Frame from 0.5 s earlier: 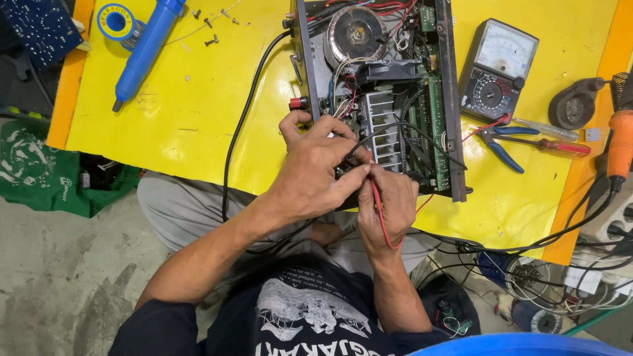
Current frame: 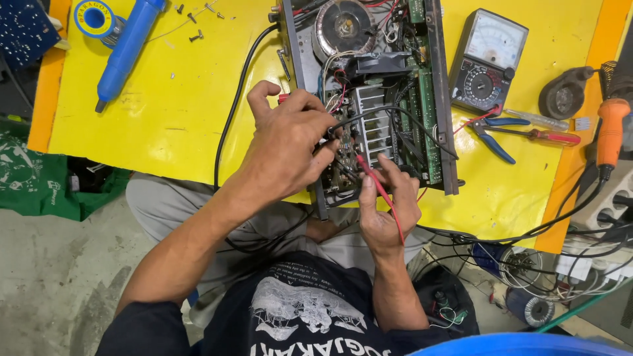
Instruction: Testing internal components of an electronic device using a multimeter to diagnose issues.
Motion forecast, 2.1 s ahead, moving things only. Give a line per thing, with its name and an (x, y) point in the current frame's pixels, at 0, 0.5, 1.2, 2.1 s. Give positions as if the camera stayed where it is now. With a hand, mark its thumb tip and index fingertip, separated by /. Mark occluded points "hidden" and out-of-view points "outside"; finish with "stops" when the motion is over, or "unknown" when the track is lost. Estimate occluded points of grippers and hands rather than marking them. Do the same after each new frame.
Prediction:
black multimeter probe: (336, 127) (345, 144) (346, 150) (348, 150)
left hand: (335, 143)/(334, 136) (346, 153)/(349, 146) (345, 160)/(345, 152) (346, 162)/(346, 148)
right hand: (368, 177)/(377, 158) (356, 178)/(356, 175) stops

